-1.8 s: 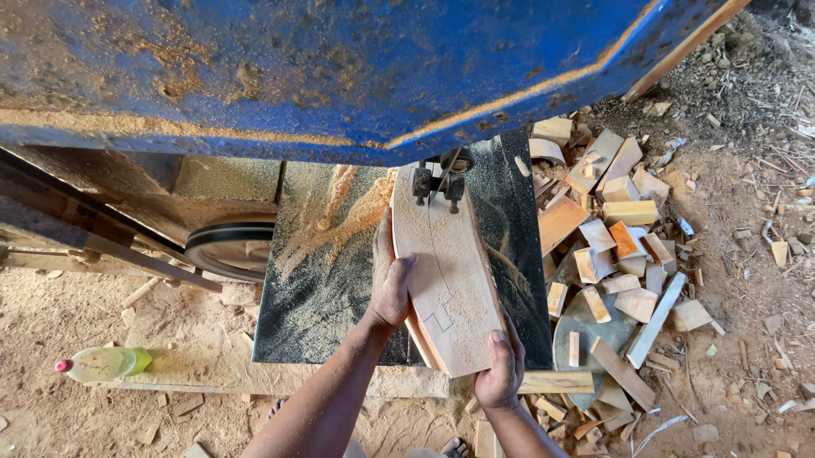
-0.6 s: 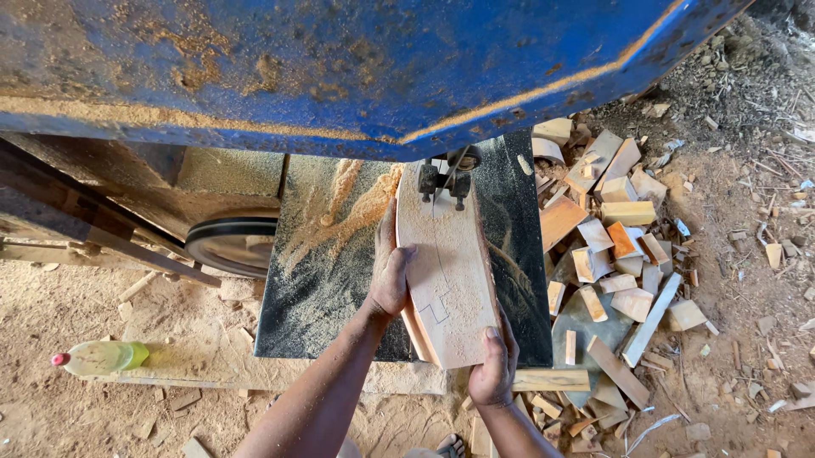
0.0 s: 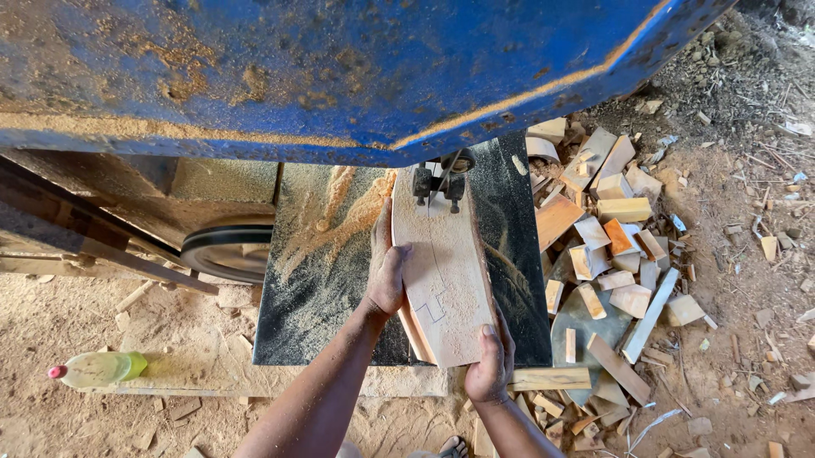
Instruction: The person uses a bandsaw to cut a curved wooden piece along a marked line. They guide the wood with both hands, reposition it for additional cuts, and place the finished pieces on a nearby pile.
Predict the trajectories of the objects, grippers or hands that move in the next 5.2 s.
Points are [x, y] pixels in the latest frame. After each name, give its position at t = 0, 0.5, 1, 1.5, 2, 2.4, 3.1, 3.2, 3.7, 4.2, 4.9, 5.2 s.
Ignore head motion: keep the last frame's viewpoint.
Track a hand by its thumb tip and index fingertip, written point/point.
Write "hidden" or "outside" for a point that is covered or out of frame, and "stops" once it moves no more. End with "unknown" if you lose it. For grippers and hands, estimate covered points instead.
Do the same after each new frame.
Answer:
curved wooden block with pencil markings: [441, 263] [439, 265] [438, 258] [439, 258] [439, 254] [439, 254] [441, 251] [441, 251] [441, 250] [439, 244] stops
left hand: [410, 251]/[389, 199] [409, 248]/[388, 198] [412, 292]/[385, 238] [409, 292]/[388, 236] [409, 287]/[388, 231] [407, 282]/[388, 225] [409, 275]/[390, 221] [411, 274]/[391, 220] [412, 269]/[392, 217] [408, 262]/[390, 211] [406, 257]/[388, 207] [411, 255]/[388, 207]
right hand: [489, 334]/[490, 307] [484, 334]/[488, 311] [481, 327]/[484, 300] [481, 325]/[482, 293] [480, 320]/[481, 292] [479, 316]/[480, 287] [479, 310]/[475, 282] [480, 310]/[476, 281] [481, 307]/[481, 278] [477, 301]/[480, 272] stops

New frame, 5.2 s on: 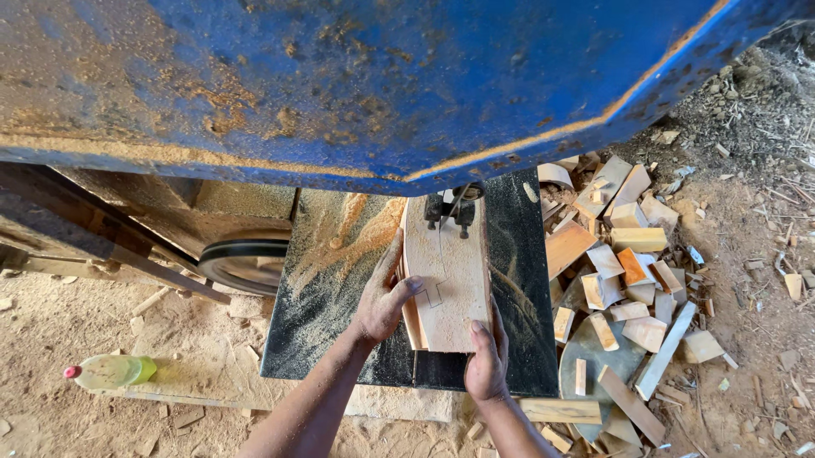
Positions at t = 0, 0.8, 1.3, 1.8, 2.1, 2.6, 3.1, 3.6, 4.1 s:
curved wooden block with pencil markings: [446, 268] [441, 268] [442, 266] [442, 264] [441, 263] [441, 260] [442, 259] [442, 259] [442, 251]
left hand: [419, 281]/[399, 232] [411, 279]/[398, 226] [411, 273]/[398, 223] [410, 270]/[399, 220] [409, 265]/[400, 216] [412, 262]/[400, 212] [411, 258]/[401, 212] [412, 257]/[402, 212] [425, 320]/[397, 242]
right hand: [480, 327]/[482, 298] [471, 326]/[479, 291] [468, 322]/[477, 284] [469, 319]/[478, 285] [468, 316]/[477, 284] [469, 313]/[479, 283] [469, 311]/[479, 280] [467, 307]/[476, 276] [463, 322]/[471, 266]

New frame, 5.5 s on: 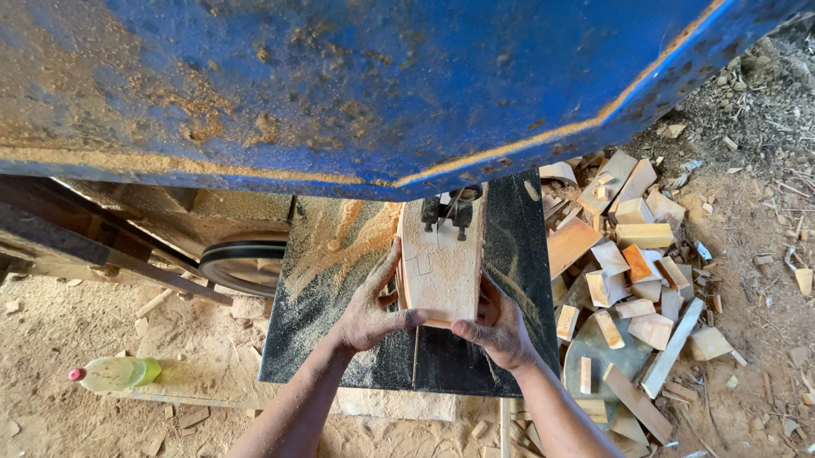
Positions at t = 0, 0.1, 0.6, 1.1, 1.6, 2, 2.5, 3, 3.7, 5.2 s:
left hand: [423, 320]/[396, 240] [422, 319]/[397, 241] [417, 319]/[395, 240] [417, 317]/[397, 237] [415, 311]/[398, 232] [414, 307]/[397, 228] [414, 301]/[399, 228] [411, 298]/[398, 224] [413, 290]/[401, 219] [413, 279]/[400, 211]
right hand: [459, 331]/[465, 267] [459, 329]/[465, 268] [452, 332]/[462, 273] [450, 329]/[463, 273] [447, 324]/[464, 264] [446, 322]/[462, 265] [447, 317]/[462, 261] [445, 314]/[463, 259] [447, 307]/[464, 253] [476, 239]/[474, 220]

